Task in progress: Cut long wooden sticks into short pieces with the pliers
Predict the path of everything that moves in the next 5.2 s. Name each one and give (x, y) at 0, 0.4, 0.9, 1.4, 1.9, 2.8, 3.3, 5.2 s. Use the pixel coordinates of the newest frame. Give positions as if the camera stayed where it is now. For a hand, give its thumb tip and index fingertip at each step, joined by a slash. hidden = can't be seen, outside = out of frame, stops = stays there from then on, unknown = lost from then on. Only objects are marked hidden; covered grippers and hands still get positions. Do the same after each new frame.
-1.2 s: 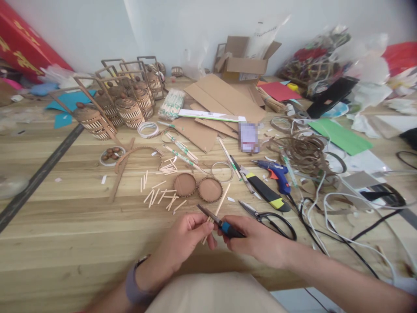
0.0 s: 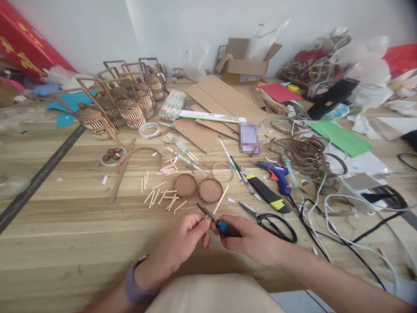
blue-handled pliers: (223, 226) (234, 210) (217, 208) (212, 205) (230, 204) (215, 215) (209, 215) (226, 229)
wooden stick: (219, 203) (207, 197) (206, 211) (205, 210) (217, 213) (205, 219) (206, 202) (216, 216)
bunch of short wooden pieces: (207, 222) (196, 214) (196, 213) (196, 212) (196, 212) (202, 229) (200, 221) (207, 230)
left hand: (213, 217)/(214, 234) (199, 209)/(198, 225) (195, 216)/(201, 222) (191, 216)/(198, 222) (202, 212)/(199, 227) (217, 217)/(209, 229) (212, 211)/(210, 214) (219, 222)/(217, 236)
right hand: (228, 244)/(217, 240) (230, 213)/(225, 212) (214, 209)/(216, 209) (211, 208)/(214, 207) (217, 210)/(220, 212) (215, 221)/(198, 203) (201, 225)/(202, 197) (225, 246)/(217, 245)

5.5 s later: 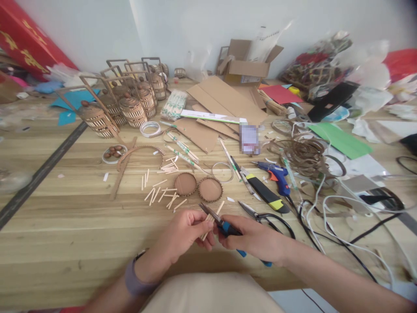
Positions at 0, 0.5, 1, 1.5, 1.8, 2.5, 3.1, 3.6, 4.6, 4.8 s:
blue-handled pliers: (225, 227) (222, 225) (224, 225) (223, 222) (241, 202) (215, 208) (227, 213) (220, 207) (219, 212) (217, 215)
wooden stick: (216, 214) (215, 212) (216, 212) (213, 209) (208, 207) (206, 209) hidden hidden hidden hidden
bunch of short wooden pieces: (207, 227) (206, 220) (208, 219) (204, 215) (200, 211) (198, 212) (197, 213) (203, 213) (177, 207) (169, 198)
left hand: (220, 220)/(216, 234) (215, 217)/(209, 233) (214, 215)/(209, 235) (209, 212)/(206, 229) (202, 213)/(197, 228) unknown
right hand: (226, 245)/(218, 241) (220, 238)/(215, 240) (224, 241)/(217, 238) (221, 231)/(216, 229) (234, 203)/(229, 198) (216, 211)/(217, 212) (217, 214)/(219, 217) (211, 214)/(209, 198) (208, 217)/(208, 197) (208, 220)/(206, 201)

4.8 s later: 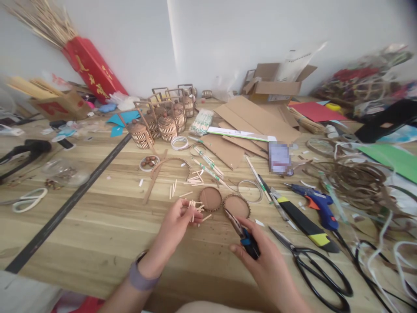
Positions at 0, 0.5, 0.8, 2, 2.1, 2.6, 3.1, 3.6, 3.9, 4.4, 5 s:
blue-handled pliers: (246, 238) (250, 244) (273, 204) (377, 194) (372, 197) (256, 168) (259, 167) (268, 157) (266, 181) (275, 191) (248, 212)
bunch of short wooden pieces: (195, 210) (184, 197) stops
green-printed chopstick wrapper: (258, 178) (258, 178) (258, 178) (258, 178) (258, 178) (258, 178) (262, 182) (270, 183) (258, 202) (256, 212) (242, 222)
left hand: (199, 203)/(193, 207) (192, 193)/(190, 196) (210, 212)/(209, 220) (223, 227)/(226, 237) (226, 228)/(229, 237) (237, 248)/(239, 253) (241, 242)/(241, 250) (235, 229)/(236, 241) (234, 214)/(229, 223) (241, 240)/(231, 257) (239, 231)/(238, 247)
right hand: (235, 241)/(233, 219) (250, 246)/(239, 235) (273, 209)/(269, 203) (375, 201)/(373, 188) (368, 203)/(365, 193) (252, 172)/(256, 168) (253, 170)/(256, 166) (258, 160)/(260, 159) (252, 182)/(254, 184) (260, 180)/(260, 190) (235, 203)/(236, 215)

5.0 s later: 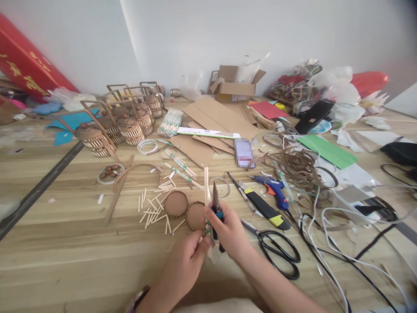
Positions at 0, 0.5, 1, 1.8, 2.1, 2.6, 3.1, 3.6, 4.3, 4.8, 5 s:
blue-handled pliers: (217, 212) (222, 253) (311, 192) (241, 227) (242, 219) (226, 223) (218, 231) (216, 254) (227, 255) stops
green-printed chopstick wrapper: (208, 228) (211, 249) (306, 205) (288, 192) stops
long wooden chopstick: (206, 193) (177, 222) (195, 241) (227, 227) (228, 213) (200, 202) (193, 199) (196, 198) (210, 217) (216, 225) (217, 225)
long wooden chopstick: (208, 193) (179, 226) (201, 241) (224, 225) stops
left hand: (210, 233)/(211, 249) (166, 198)/(163, 216) (171, 197)/(172, 207) (202, 219)/(204, 229) (214, 225)/(218, 237) (209, 222)/(211, 235) (207, 219)/(209, 233) (208, 225)/(211, 234) (214, 244)/(215, 260) (222, 253)/(224, 271) (220, 255)/(227, 270)
right hand: (205, 206)/(207, 217) (207, 254)/(218, 260) (299, 188)/(304, 190) (232, 223)/(236, 230) (227, 215)/(230, 222) (209, 224)/(210, 215) (206, 236)/(208, 220) (209, 269)/(204, 258) (241, 286)/(221, 272) stops

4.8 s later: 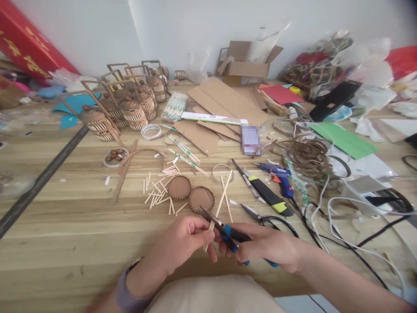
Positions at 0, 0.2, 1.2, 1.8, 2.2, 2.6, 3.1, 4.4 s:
blue-handled pliers: (227, 232) (227, 233) (227, 233) (228, 233) (224, 229) (234, 224) (223, 212) (220, 222)
long wooden chopstick: (220, 207) (220, 207) (221, 208) (223, 207) (223, 199) (219, 192) (235, 200) (230, 205)
left hand: (225, 232)/(226, 248) (223, 234)/(228, 247) (220, 232)/(225, 245) (220, 225)/(218, 249) (212, 220)/(213, 240) (194, 216)/(200, 225) (192, 220)/(205, 215) (212, 218)/(212, 235)
right hand: (240, 262)/(225, 249) (240, 261)/(223, 250) (234, 257)/(227, 252) (239, 260)/(226, 250) (229, 252)/(222, 245) (239, 226)/(219, 213) (221, 212)/(217, 209) (219, 225)/(207, 214)

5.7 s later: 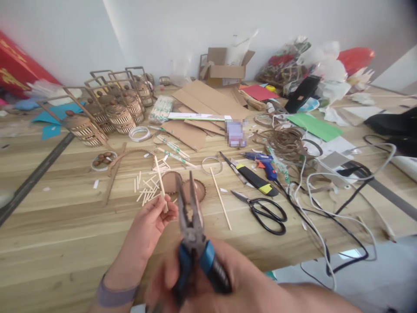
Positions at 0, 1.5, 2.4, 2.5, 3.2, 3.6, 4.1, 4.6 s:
blue-handled pliers: (195, 248) (231, 180) (216, 200) (217, 206) (211, 210) (210, 211) (211, 213) (215, 215)
long wooden chopstick: (161, 183) (190, 176) (195, 181) (192, 181) (206, 195) (207, 196) stops
left hand: (170, 198)/(168, 201) (197, 187)/(196, 195) (198, 189)/(201, 198) (195, 189)/(198, 197) (206, 204)/(210, 221) (207, 207)/(209, 221) (206, 210)/(208, 224) (206, 211)/(206, 226)
right hand: (177, 297)/(176, 276) (218, 184)/(218, 184) (206, 208)/(206, 210) (209, 214)/(207, 218) (205, 223)/(205, 229) (206, 224)/(203, 232) (204, 227)/(203, 233) (211, 229)/(207, 233)

